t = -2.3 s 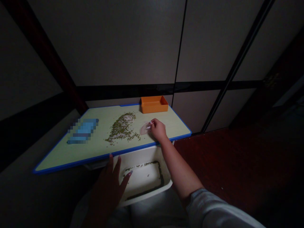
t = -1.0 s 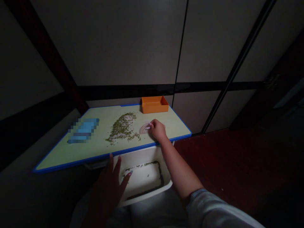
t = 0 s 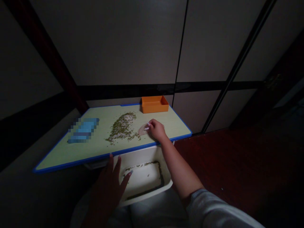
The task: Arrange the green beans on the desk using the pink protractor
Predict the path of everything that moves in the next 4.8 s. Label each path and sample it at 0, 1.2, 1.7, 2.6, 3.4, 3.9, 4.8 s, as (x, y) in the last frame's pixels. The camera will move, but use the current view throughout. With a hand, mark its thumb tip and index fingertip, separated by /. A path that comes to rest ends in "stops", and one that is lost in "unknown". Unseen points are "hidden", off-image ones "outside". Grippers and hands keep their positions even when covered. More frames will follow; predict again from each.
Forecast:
pink protractor: (143, 129) (144, 129) (143, 131) hidden (142, 133) (143, 134) (140, 138)

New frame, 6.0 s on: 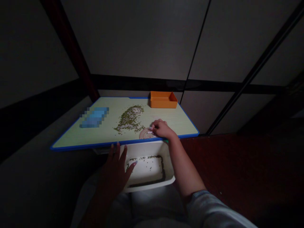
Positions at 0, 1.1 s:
pink protractor: (146, 134) (159, 115)
right hand: (152, 129)/(153, 132) (163, 115)/(163, 114)

